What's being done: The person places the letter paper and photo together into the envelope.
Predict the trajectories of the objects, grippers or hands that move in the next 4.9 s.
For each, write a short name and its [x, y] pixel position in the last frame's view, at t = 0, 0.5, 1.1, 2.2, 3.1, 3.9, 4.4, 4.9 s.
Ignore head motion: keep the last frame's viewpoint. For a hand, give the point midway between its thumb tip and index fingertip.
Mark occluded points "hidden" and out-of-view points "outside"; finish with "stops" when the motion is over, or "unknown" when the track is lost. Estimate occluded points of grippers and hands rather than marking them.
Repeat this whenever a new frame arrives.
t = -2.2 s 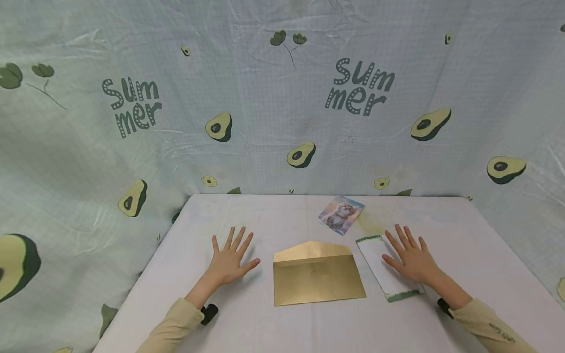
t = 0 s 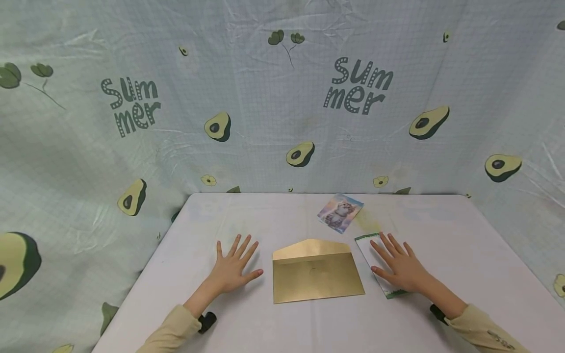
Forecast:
left hand: [256, 256] [261, 260] [272, 267] [281, 279] [278, 281] stops
right hand: [367, 255] [358, 257] [350, 259] [332, 270] stops

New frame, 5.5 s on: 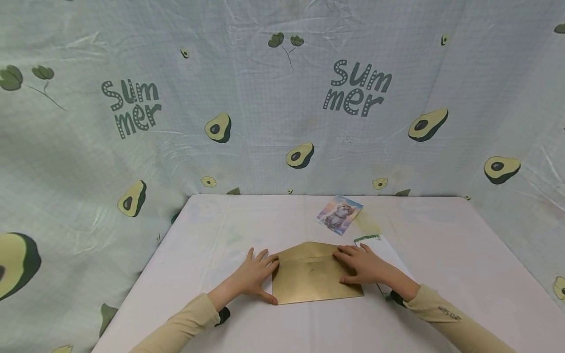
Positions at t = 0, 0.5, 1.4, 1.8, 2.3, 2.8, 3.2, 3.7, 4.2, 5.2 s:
right hand: [333, 266] [339, 254] [352, 226] [351, 217] [349, 214] [348, 212] [350, 208] [349, 207] [347, 209] [353, 213]

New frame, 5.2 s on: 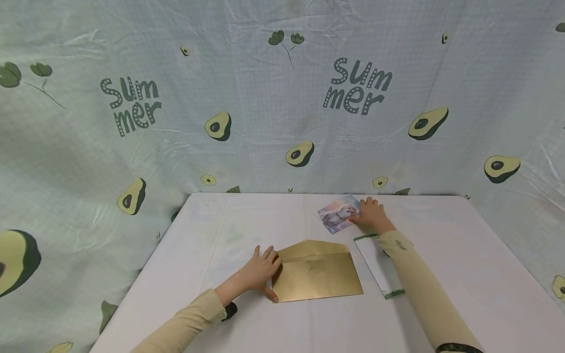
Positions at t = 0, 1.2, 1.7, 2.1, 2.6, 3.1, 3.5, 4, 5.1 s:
kitten photo: [341, 214] [341, 217] [343, 218] [344, 219] [343, 221] [343, 222] [341, 232] [335, 234] [323, 238]
right hand: [352, 212] [358, 212] [360, 215] [362, 217] [363, 220] [365, 222] [363, 226] [354, 224] [337, 220]

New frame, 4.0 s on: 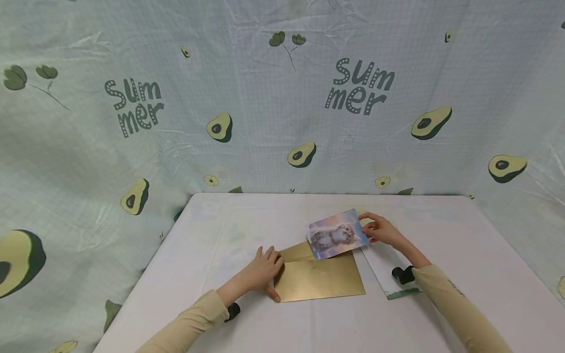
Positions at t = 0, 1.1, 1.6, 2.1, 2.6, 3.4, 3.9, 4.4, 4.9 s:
kitten photo: [337, 234] [325, 239] [320, 242] [319, 248] [317, 252] [312, 258] [313, 264] [313, 268] [314, 272]
right hand: [356, 225] [339, 221] [334, 224] [332, 231] [326, 231] [325, 237] [326, 241] [327, 244] [329, 249]

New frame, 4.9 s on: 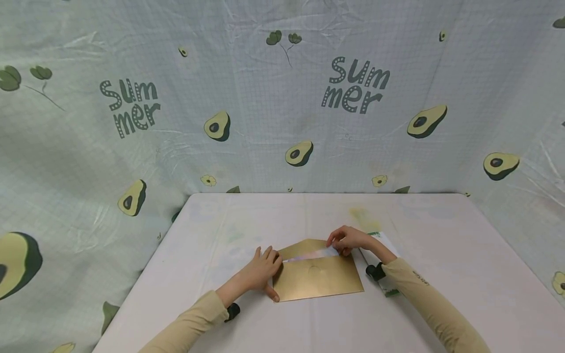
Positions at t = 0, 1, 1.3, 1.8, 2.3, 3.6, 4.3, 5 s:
kitten photo: [313, 270] [312, 271] [313, 272] [312, 273] [312, 272] [309, 268] [296, 262] [310, 257]
right hand: [327, 246] [328, 251] [328, 252] [328, 253] [327, 252] [306, 260] [299, 264] [305, 263]

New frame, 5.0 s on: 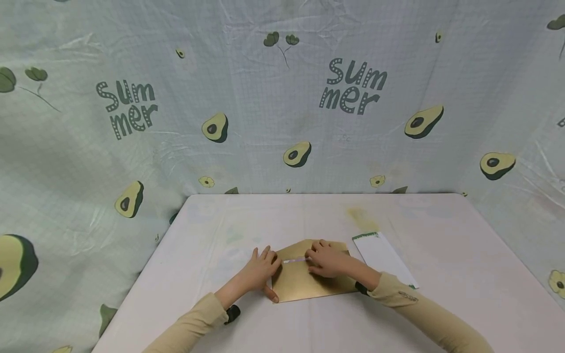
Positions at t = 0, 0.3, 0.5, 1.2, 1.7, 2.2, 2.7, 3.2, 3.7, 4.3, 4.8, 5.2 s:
white letter paper with green borders: [384, 263] [384, 263] [384, 263] [384, 263] [384, 263] [384, 263] [384, 263] [383, 264] [382, 263] [385, 261] [390, 258] [388, 246]
right hand: [303, 264] [313, 261] [320, 260] [348, 251] [362, 243] [363, 237] [357, 243] [358, 245] [359, 244] [360, 240] [366, 228] [377, 214]

